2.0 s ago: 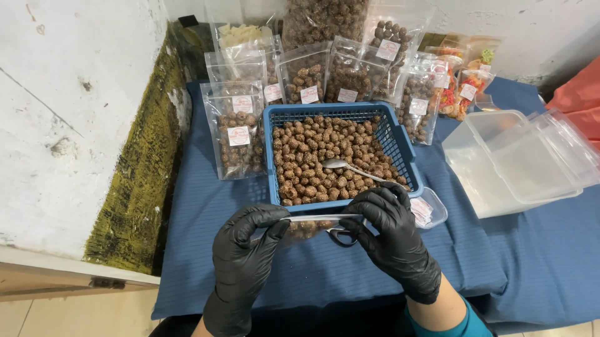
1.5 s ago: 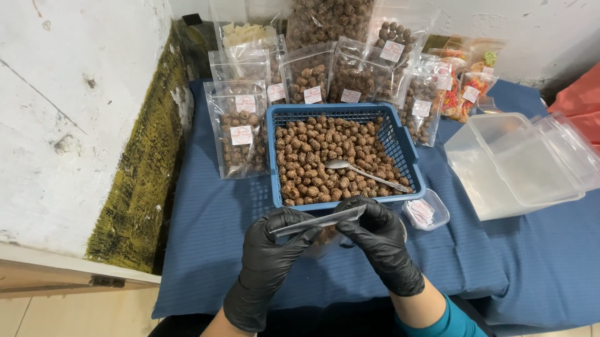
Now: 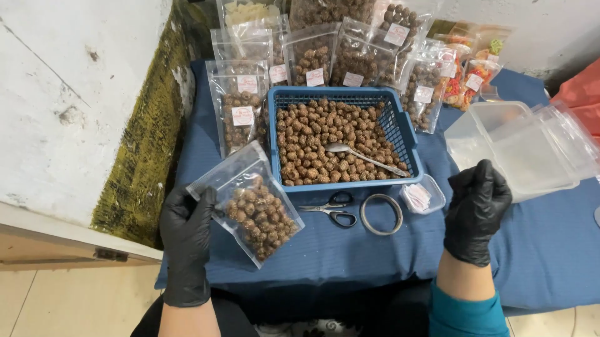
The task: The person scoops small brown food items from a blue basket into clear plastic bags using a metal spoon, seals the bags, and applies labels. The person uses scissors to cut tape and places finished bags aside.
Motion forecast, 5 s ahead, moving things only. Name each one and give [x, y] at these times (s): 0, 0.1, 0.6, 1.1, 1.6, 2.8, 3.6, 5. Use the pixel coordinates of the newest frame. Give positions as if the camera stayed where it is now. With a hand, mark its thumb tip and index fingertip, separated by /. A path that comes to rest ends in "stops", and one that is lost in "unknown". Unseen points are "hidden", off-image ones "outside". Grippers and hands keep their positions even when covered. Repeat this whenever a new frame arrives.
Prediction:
clear zip bag of brown snack balls: [251, 208] [250, 222] [270, 224] [272, 225] [270, 227] [272, 226] [253, 229] [252, 226]
small white label with red print: hidden hidden hidden hidden [449, 181] [436, 181] [270, 229] [264, 221]
left hand: [208, 187]/[207, 187] [205, 202]/[196, 197] [245, 199]/[233, 187] [247, 199]/[240, 190] [246, 203]/[241, 194] [247, 201]/[242, 192] [244, 201]/[242, 191] [254, 202]/[254, 195]
right hand: [487, 165]/[475, 176] [492, 162]/[475, 182] [423, 197]/[424, 192] [431, 194]/[432, 189] [460, 185]/[455, 173] [444, 181]/[445, 177] [281, 243]/[274, 214] [269, 266]/[262, 225]

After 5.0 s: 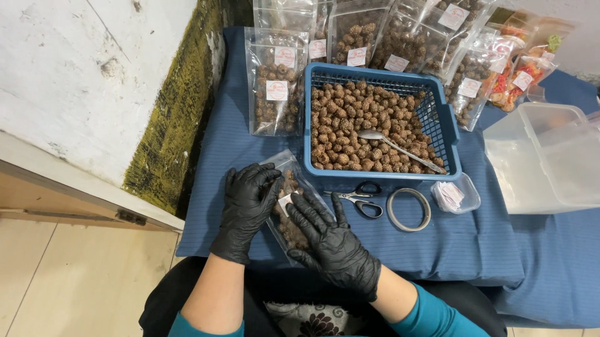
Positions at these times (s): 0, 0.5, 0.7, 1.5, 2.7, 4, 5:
clear zip bag of brown snack balls: [289, 208] [295, 210] [296, 211] [276, 207] [276, 207] [276, 207] [273, 215]
roll of clear tape: [409, 210] [409, 210] [405, 210] [339, 203] [321, 197] [317, 200] [319, 190]
left hand: [280, 183]/[280, 175] [272, 179]/[273, 171] [270, 178]/[272, 170] [333, 223]/[334, 216] [289, 205]/[289, 211] [270, 206]/[266, 214] [272, 208]/[268, 218]
right hand: [291, 249]/[289, 208] [375, 209]/[370, 199] [400, 214]/[401, 205] [340, 235]/[352, 216] [345, 195]/[341, 179] [316, 203]/[323, 196] [311, 217]/[291, 207]

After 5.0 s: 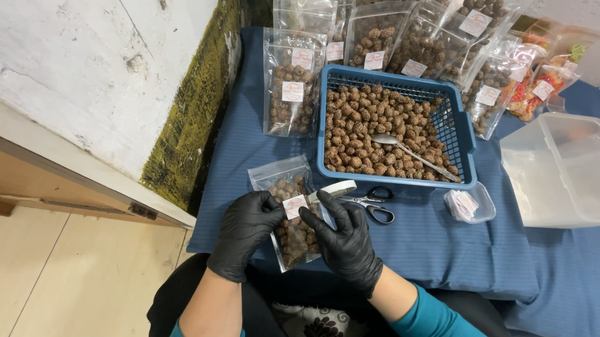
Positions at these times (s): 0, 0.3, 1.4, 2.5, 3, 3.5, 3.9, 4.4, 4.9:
clear zip bag of brown snack balls: [292, 213] [285, 215] [289, 216] [302, 218] [303, 217] [307, 229] stops
small white label with red print: [294, 206] [293, 205] [294, 206] [302, 212] [304, 212] [306, 225] stops
roll of clear tape: [333, 191] [332, 191] [328, 193] [333, 194] [340, 196] [333, 196] [339, 220] [339, 209] [328, 194]
black-handled scissors: [366, 201] [366, 201] [366, 201] [366, 201] [360, 204] [391, 204] [352, 238] [358, 230] [356, 236]
left hand: [284, 208]/[279, 217] [284, 210]/[280, 219] [285, 208]/[272, 192] [296, 209]/[312, 204] [298, 213]/[306, 208] [305, 212]/[305, 212] [302, 213]/[306, 208] [322, 221]/[327, 201] [313, 210]/[314, 194]
right hand: [323, 218]/[305, 207] [300, 238]/[291, 216] [296, 243]/[290, 212] [342, 191]/[347, 189] [356, 189]/[363, 190] [385, 212]/[390, 200] [361, 254]/[357, 248] [359, 242]/[360, 228] [361, 253]/[364, 243]

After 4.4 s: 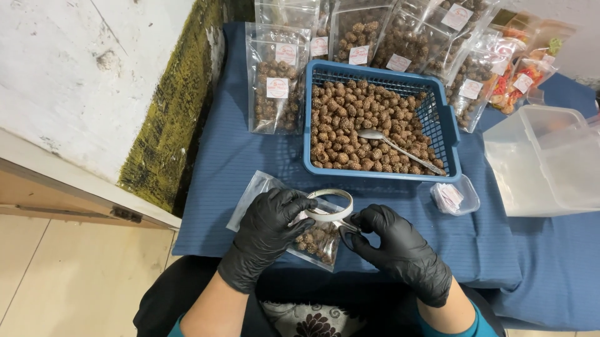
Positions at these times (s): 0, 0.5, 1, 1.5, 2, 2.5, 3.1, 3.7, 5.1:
roll of clear tape: [328, 205] [316, 190] [309, 199] [308, 195] [310, 189] [311, 190] [312, 190] [295, 178] [405, 211]
black-handled scissors: [344, 227] [341, 233] [325, 223] [326, 221] [332, 223] [325, 217] [324, 218] [327, 220] [362, 194]
left hand: [311, 218]/[315, 198] [302, 207]/[302, 191] [294, 216]/[298, 208] [292, 213]/[295, 201] [296, 207]/[296, 197] [297, 208]/[296, 197] [301, 205]/[296, 196] [293, 205]/[287, 191] [274, 194]/[248, 167]
right hand: [348, 238]/[350, 224] [351, 249]/[353, 239] [329, 235]/[334, 232] [323, 235]/[333, 233] [336, 240]/[350, 232] [325, 230]/[344, 226] [327, 231]/[339, 224] [338, 233]/[349, 233] [332, 223]/[333, 227]

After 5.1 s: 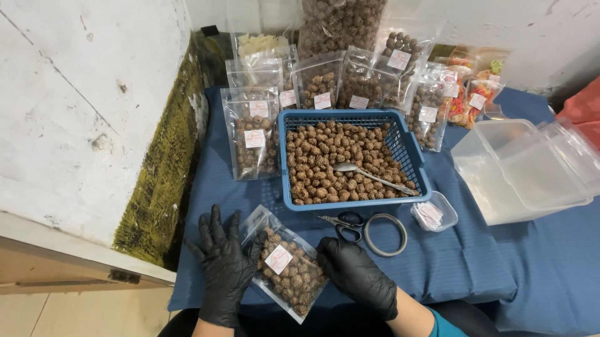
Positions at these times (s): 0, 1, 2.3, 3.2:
clear zip bag of brown snack balls: [284, 264] [287, 233] [424, 119] [426, 118]
small white label with red print: [278, 259] [296, 250] [427, 122] [428, 122]
left hand: [262, 235]/[235, 212] [286, 246]/[272, 219] [290, 232]/[270, 203] [290, 230]/[271, 204]
right hand: [318, 255]/[320, 259] [317, 251]/[314, 227] [421, 150]/[445, 132] [540, 180]/[566, 166]

